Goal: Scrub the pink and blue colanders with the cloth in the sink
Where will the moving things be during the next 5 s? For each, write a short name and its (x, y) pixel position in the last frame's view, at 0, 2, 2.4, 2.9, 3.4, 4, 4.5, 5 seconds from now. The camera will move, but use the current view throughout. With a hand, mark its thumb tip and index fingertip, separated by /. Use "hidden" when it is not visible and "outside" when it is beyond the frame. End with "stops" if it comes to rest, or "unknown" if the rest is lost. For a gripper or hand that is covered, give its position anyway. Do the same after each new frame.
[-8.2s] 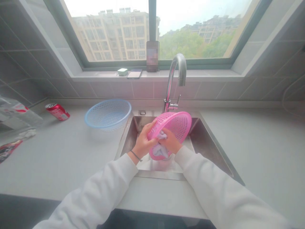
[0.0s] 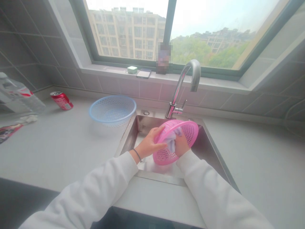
pale lilac cloth: hidden (166, 154) (162, 151) (162, 139) (171, 136) (177, 135) (162, 144) (160, 151)
left hand: (167, 144)/(163, 125) (169, 149)/(165, 124) (164, 141)/(162, 123) (162, 134)/(161, 122) (165, 139)/(164, 125) (167, 148)/(162, 122) (162, 137)/(161, 124) (162, 137)/(162, 125)

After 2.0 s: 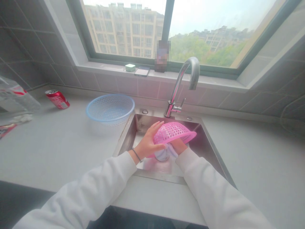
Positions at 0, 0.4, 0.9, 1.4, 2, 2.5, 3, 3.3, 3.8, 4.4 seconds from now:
pink plastic colander: (173, 135) (175, 134) (174, 138) (175, 140) (173, 133) (174, 140) (172, 141) (174, 141) (169, 135) (174, 142)
pale lilac cloth: (165, 153) (161, 149) (161, 137) (170, 135) (176, 134) (161, 142) (159, 150) (165, 140) (169, 139) (168, 136)
left hand: (168, 147)/(163, 122) (163, 139)/(161, 121) (160, 132)/(159, 120) (164, 138)/(162, 123) (166, 147)/(160, 121) (161, 136)/(160, 123) (160, 135)/(160, 124) (161, 137)/(162, 124) (164, 143)/(159, 121) (163, 138)/(163, 124)
right hand: (163, 134)/(162, 129) (158, 141)/(155, 136) (162, 138)/(161, 135) (167, 131)/(168, 127) (173, 126)/(169, 126) (163, 138)/(162, 134) (160, 144)/(157, 140) (165, 135)/(164, 131) (170, 131)/(171, 126) (169, 133)/(170, 130)

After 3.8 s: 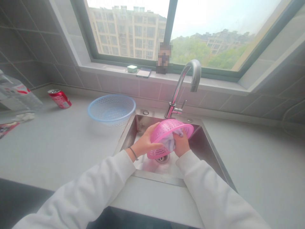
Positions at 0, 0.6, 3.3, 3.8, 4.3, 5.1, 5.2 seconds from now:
pink plastic colander: (170, 136) (175, 144) (174, 136) (177, 140) (173, 141) (175, 134) (176, 137)
pale lilac cloth: (170, 141) (168, 138) hidden hidden (166, 141) (179, 137) (173, 139)
left hand: (164, 144)/(160, 123) (163, 140)/(163, 125) (166, 150)/(168, 129) (167, 149)/(164, 125) (163, 140)/(163, 125) (166, 151)/(161, 122) (167, 151)/(164, 125)

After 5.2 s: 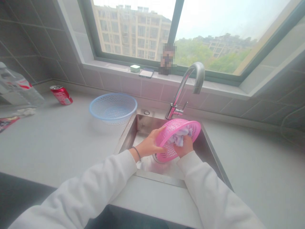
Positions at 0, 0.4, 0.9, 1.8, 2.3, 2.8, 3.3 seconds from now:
pink plastic colander: (176, 138) (171, 138) (173, 138) (172, 140) (173, 144) (171, 143) (176, 142)
pale lilac cloth: (174, 139) (157, 144) (159, 139) (160, 147) (168, 142) (160, 148) hidden
left hand: (167, 151)/(165, 125) (159, 132)/(159, 120) (159, 129)/(161, 121) (160, 132)/(160, 122) (165, 141)/(164, 127) (162, 135)/(159, 121) (165, 140)/(163, 124)

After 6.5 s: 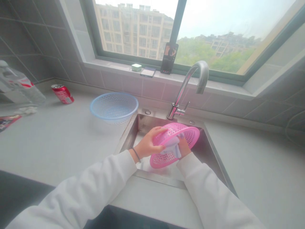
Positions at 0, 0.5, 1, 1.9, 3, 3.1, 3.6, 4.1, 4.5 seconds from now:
pink plastic colander: (174, 143) (174, 142) (178, 140) hidden (171, 140) (171, 140) (173, 137) (174, 140) (177, 143)
pale lilac cloth: (172, 147) hidden hidden (160, 150) (162, 156) (162, 158) (164, 155) (175, 138) (161, 148)
left hand: (165, 147)/(169, 130) (167, 147)/(168, 128) (169, 154)/(166, 125) unknown

